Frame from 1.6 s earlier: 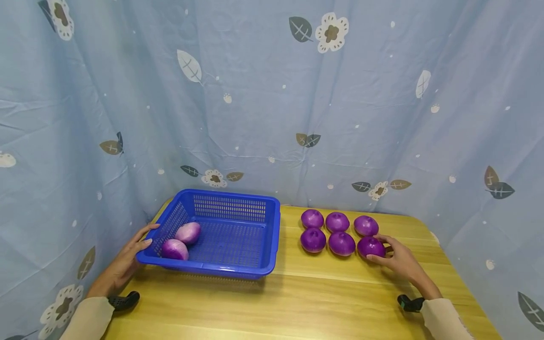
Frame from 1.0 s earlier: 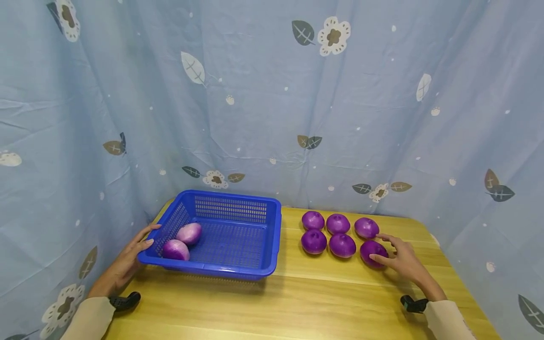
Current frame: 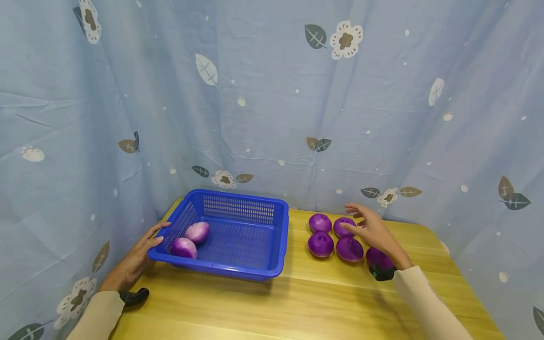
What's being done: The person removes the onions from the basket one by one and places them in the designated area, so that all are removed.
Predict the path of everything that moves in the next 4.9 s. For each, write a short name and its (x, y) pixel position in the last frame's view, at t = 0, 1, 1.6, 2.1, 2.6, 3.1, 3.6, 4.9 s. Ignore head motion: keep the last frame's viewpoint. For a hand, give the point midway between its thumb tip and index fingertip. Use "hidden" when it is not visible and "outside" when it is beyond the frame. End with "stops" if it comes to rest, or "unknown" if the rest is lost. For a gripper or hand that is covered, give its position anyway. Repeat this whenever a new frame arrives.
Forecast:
light purple onion: (197, 232) (197, 232) (197, 232) (197, 232) (197, 232) (201, 231) (210, 233) (234, 233)
right hand: (340, 215) (270, 206) (231, 213) (212, 221) (203, 231) (197, 234) (204, 234) (227, 237)

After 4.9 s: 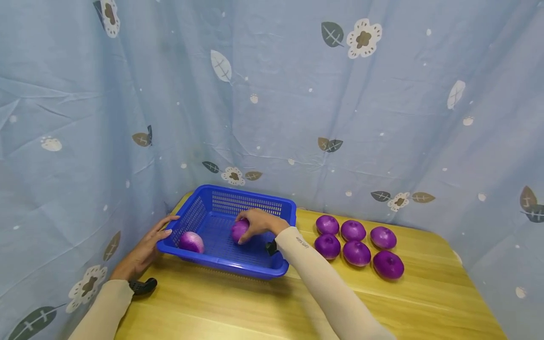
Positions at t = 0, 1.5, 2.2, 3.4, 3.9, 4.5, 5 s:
light purple onion: (241, 230) (257, 216) (280, 220) (315, 236) (326, 249) (333, 267) (335, 277)
right hand: (234, 234) (252, 216) (274, 219) (311, 235) (321, 248) (329, 264) (331, 274)

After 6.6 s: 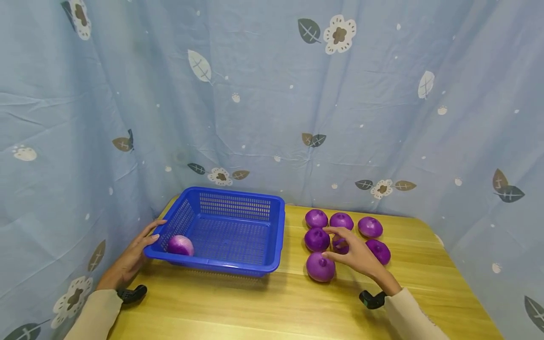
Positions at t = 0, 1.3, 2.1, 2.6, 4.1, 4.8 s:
right hand: (322, 243) (246, 219) (217, 216) (190, 226) (187, 242) (186, 247)

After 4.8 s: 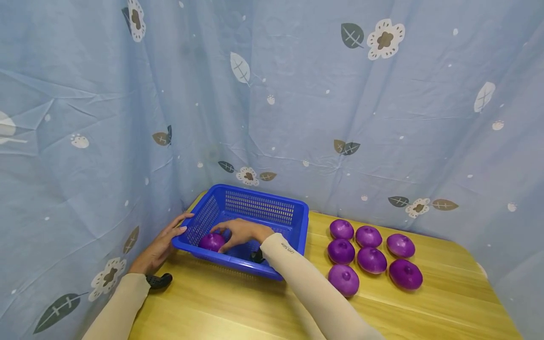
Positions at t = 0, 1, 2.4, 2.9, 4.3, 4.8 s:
purple onion with white underside: (212, 243) (222, 244) (273, 224) (297, 225) (358, 259) (372, 273)
right hand: (211, 243) (217, 247) (268, 226) (294, 226) (357, 259) (369, 275)

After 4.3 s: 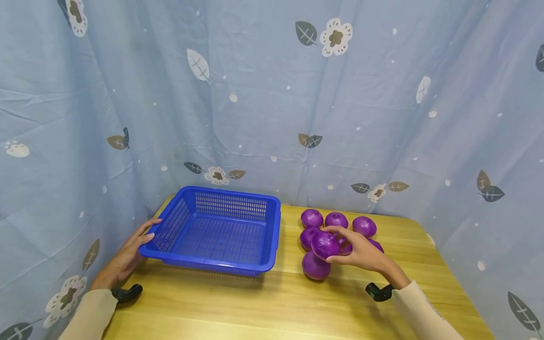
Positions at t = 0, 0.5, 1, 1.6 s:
purple onion with white underside: (326, 246) (338, 258) (347, 267) (349, 270)
right hand: (324, 246) (336, 259) (345, 267) (345, 269)

